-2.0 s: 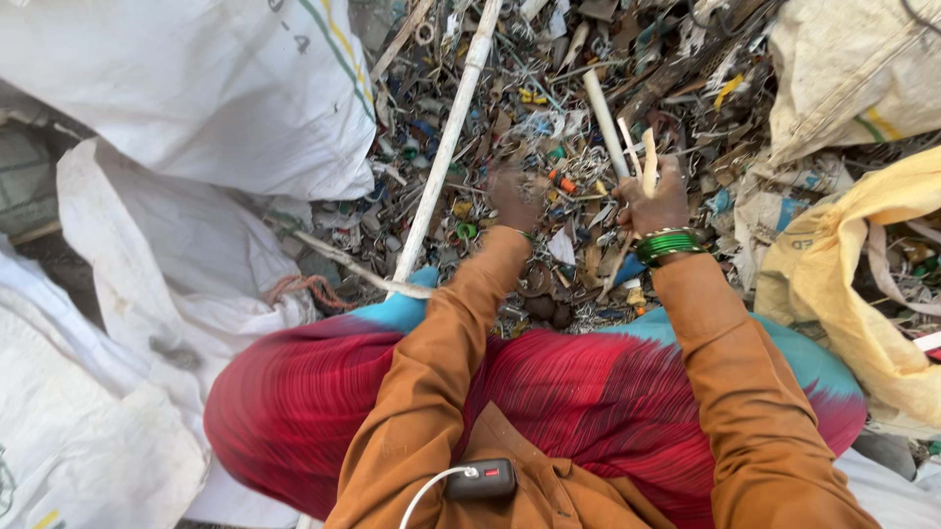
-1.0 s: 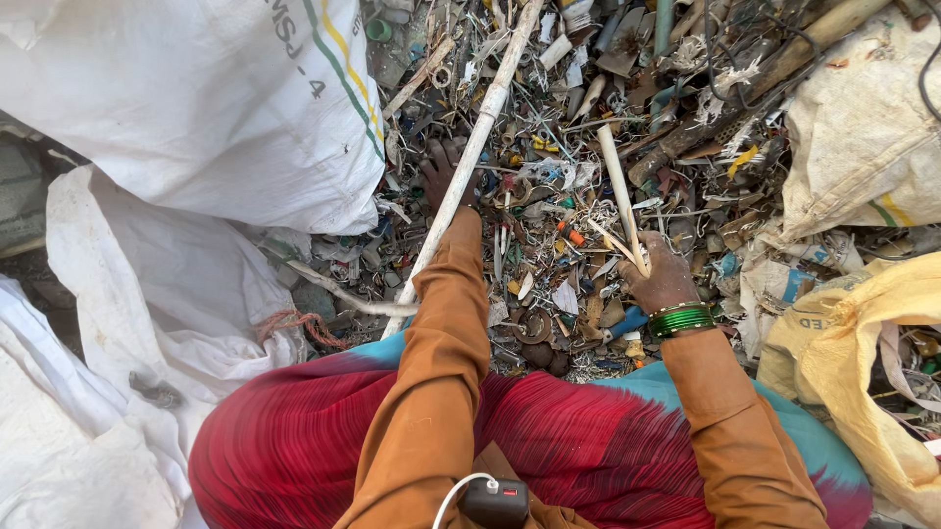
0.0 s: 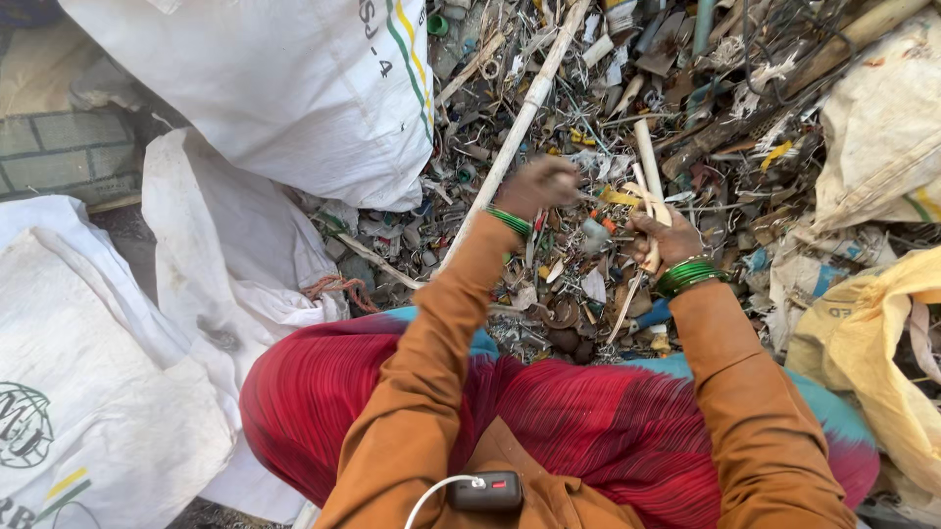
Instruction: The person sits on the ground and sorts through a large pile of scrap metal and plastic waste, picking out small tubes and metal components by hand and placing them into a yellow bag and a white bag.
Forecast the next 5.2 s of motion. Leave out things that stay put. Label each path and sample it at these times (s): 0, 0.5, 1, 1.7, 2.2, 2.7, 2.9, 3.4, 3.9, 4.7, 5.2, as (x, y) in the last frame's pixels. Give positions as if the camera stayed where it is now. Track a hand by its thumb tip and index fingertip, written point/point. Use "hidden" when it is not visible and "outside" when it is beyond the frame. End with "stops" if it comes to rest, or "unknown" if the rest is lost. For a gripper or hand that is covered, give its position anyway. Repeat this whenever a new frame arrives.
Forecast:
short white pipe: (648, 165) (648, 165) (648, 165) (648, 165) (648, 165) (648, 165) (648, 165) (648, 165) (646, 182) (501, 101) (538, 138)
bunch of pale sticks: (651, 217) (595, 217) (550, 243) (600, 219) (589, 200) outside outside hidden hidden hidden hidden
left hand: (576, 184)/(578, 173) (454, 158)/(470, 137) (481, 176)/(489, 166) (438, 113)/(432, 93) (582, 234)/(577, 220) (600, 214)/(601, 201) (567, 199)/(568, 187) (506, 232)/(507, 218) (496, 235)/(500, 222) (452, 220)/(450, 214) (501, 209)/(487, 216)
right hand: (639, 210)/(637, 206) (594, 236)/(598, 219) (571, 262)/(557, 252) (589, 238)/(602, 202) (551, 232)/(581, 201) outside outside outside (655, 250)/(681, 234) (498, 116)/(509, 104) (565, 167)/(556, 151)

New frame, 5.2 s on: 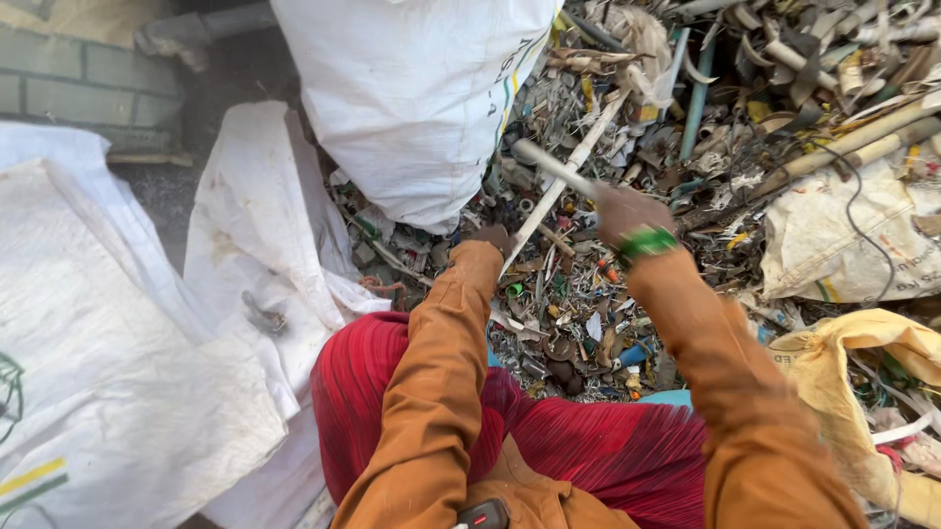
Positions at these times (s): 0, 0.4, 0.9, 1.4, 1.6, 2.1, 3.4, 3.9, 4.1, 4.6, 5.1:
short white pipe: (576, 181) (577, 216) (560, 210) (596, 311) (571, 268) (550, 265) (697, 290) (663, 312) (716, 288) (686, 318) (686, 318)
flat grey strip: hidden (517, 178) (510, 176) (592, 341) (620, 381) (620, 381) (620, 381) (620, 381) (620, 381) (634, 327) (646, 281)
left hand: (518, 240)/(501, 245) (511, 263)/(502, 255) (507, 258)/(497, 250) (487, 261)/(484, 254) (472, 264)/(465, 259) (464, 247)/(459, 240) (482, 276)/(496, 264) (503, 286)/(505, 280) (508, 283)/(510, 281) (535, 321)/(543, 313) (564, 291)/(556, 270)
right hand: (607, 201)/(597, 190) (605, 255)/(598, 236) (579, 250)/(576, 226) (616, 334)/(611, 325) (588, 288)/(584, 279) (566, 294)/(561, 271) (700, 330)/(702, 327) (682, 358)/(681, 344) (706, 337)/(731, 320) (575, 342)/(580, 322) (592, 281)/(603, 269)

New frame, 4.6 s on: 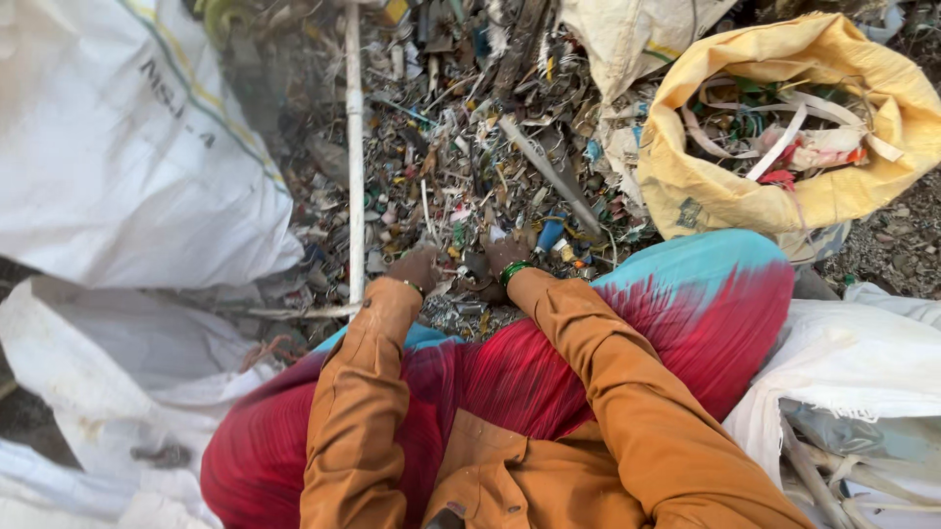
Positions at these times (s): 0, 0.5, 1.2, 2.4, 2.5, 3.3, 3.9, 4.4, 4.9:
short white pipe: (548, 173) (548, 173) (481, 163) (487, 216) (505, 194) (507, 212) (544, 170) (556, 199) (561, 179)
flat grey strip: (445, 254) (436, 199) (318, 210) (274, 247) (277, 248) (317, 221) (318, 220) (325, 207) (341, 202)
left hand: (436, 272)/(440, 259) (437, 230)/(420, 216) (340, 213)/(343, 209) (356, 218)/(348, 213) (357, 216)/(349, 213) (381, 226)/(370, 219) stops
right hand: (492, 259)/(484, 238) (452, 204)/(458, 184) (496, 194)/(502, 176) (519, 239)/(513, 219) (533, 228)/(532, 194) (530, 238)/(531, 226) (562, 212)/(570, 189) (469, 222)/(467, 208) (542, 202)/(551, 195)

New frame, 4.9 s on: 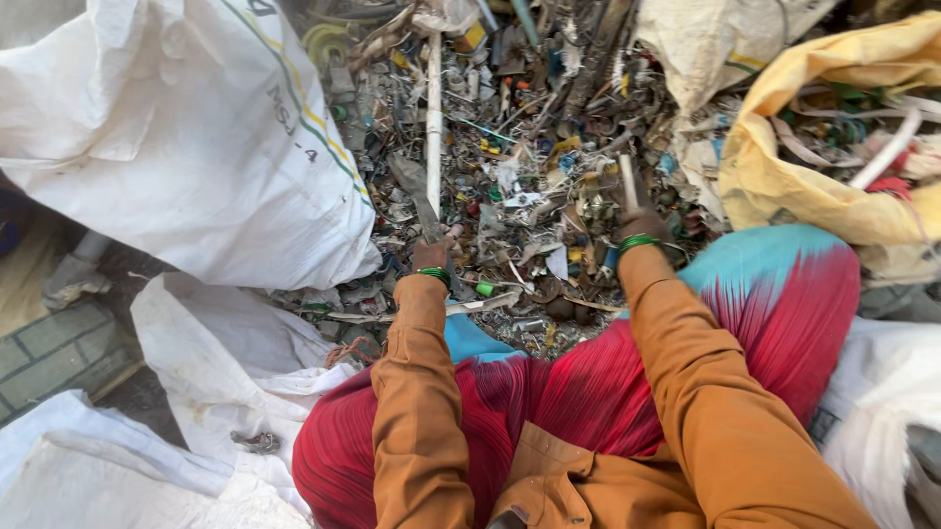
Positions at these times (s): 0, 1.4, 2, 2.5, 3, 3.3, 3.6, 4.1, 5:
flat grey strip: (423, 210) (460, 238) (455, 237) (455, 241) (457, 239) (464, 236) (465, 233) (478, 240) (477, 213)
flat wooden stick: hidden (479, 262) (471, 258) (473, 262) (475, 266) (479, 262) (481, 262) (488, 271) (489, 243)
left hand: (449, 236)/(441, 234) (481, 248)/(483, 236) (476, 246)/(475, 236) (478, 250)/(477, 242) (480, 253)/(480, 244) (484, 252)/(486, 238) (484, 252)/(486, 242) (494, 258)/(496, 251) (499, 228)/(501, 224)
right hand: (610, 217)/(620, 210) (624, 158)/(623, 167) (604, 189)/(598, 189) (575, 199)/(570, 198) (604, 201)/(606, 191) (589, 228)/(600, 218) (538, 266)/(546, 249) (555, 234)/(558, 221) (565, 202)/(563, 196)

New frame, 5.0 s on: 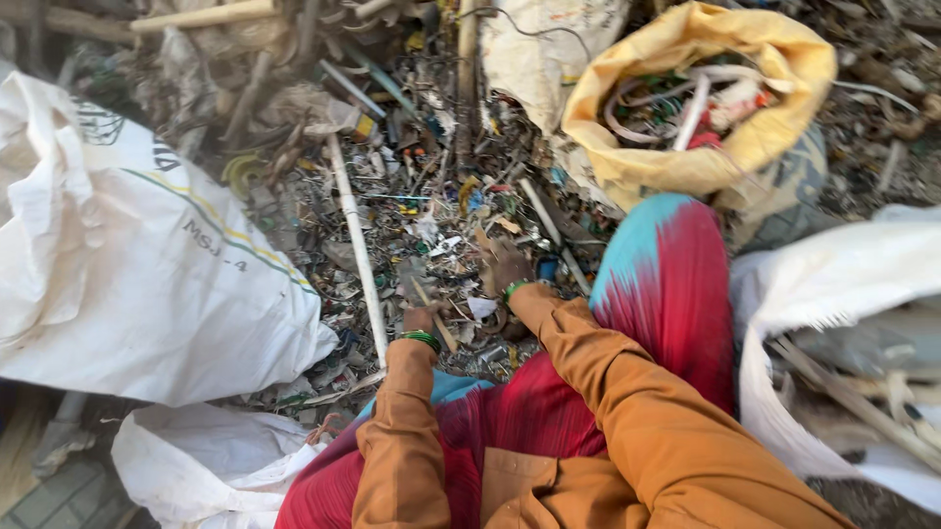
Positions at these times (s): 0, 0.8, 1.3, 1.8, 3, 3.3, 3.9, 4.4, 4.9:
short white pipe: (553, 232) (553, 232) (553, 232) (553, 232) (553, 232) (553, 232) (547, 240) (549, 230) (451, 310)
flat grey strip: (413, 289) (400, 260) (433, 278) (463, 267) hidden hidden hidden hidden hidden
left hand: (438, 296)/(439, 292) (422, 261)/(408, 263) (422, 265)/(452, 270) (423, 270)/(456, 263) (457, 303)/(454, 294) (468, 320)/(467, 314) (452, 324)/(452, 317) (410, 323)/(411, 317) (356, 337)/(350, 335)
right hand: (487, 253)/(485, 248) (431, 273)/(433, 250) (428, 275)/(427, 272) (454, 278)/(458, 271) outside (587, 351)/(599, 299) (542, 278)/(557, 250) (561, 255)/(571, 247) (490, 321)/(470, 311)

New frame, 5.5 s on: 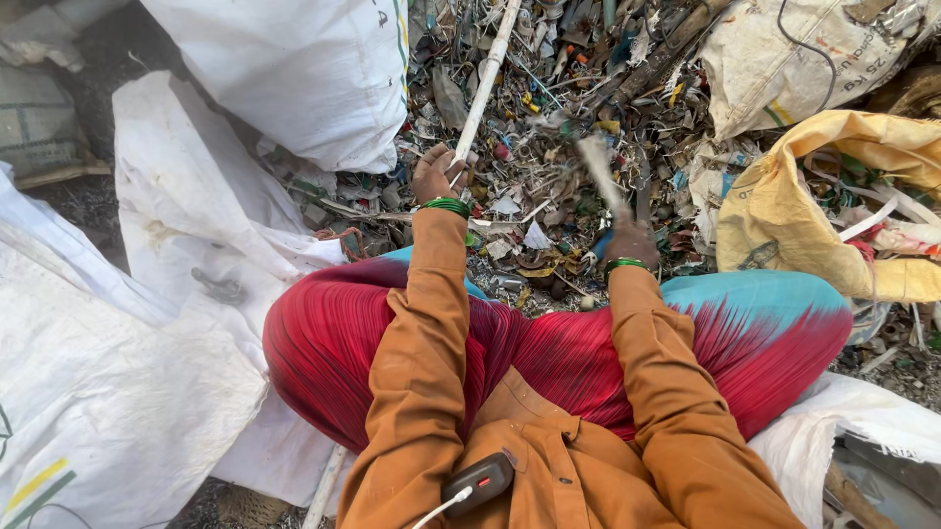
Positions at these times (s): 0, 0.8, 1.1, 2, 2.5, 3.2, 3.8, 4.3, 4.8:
short white pipe: (607, 184) (657, 203) (526, 249) (655, 219) stops
handful of scraps with red cap: (501, 151) (501, 151) (501, 151) (501, 151) (501, 151) (495, 146) (575, 125) (589, 135) (603, 146)
left hand: (446, 153)/(440, 147) (464, 164)/(459, 157) (467, 174)/(464, 167) (487, 185)/(483, 180) (503, 219)/(500, 212) (466, 179)/(451, 163) (470, 170)/(458, 164) (441, 216)/(427, 216) (455, 218)/(430, 207)
right hand: (625, 230)/(626, 209) (642, 244)/(655, 242) (563, 282)/(552, 256) (578, 212)/(571, 203) (532, 165)/(530, 139) (511, 159)/(497, 137) (589, 119)/(576, 120) (509, 166)/(508, 145) (622, 124)/(604, 132)

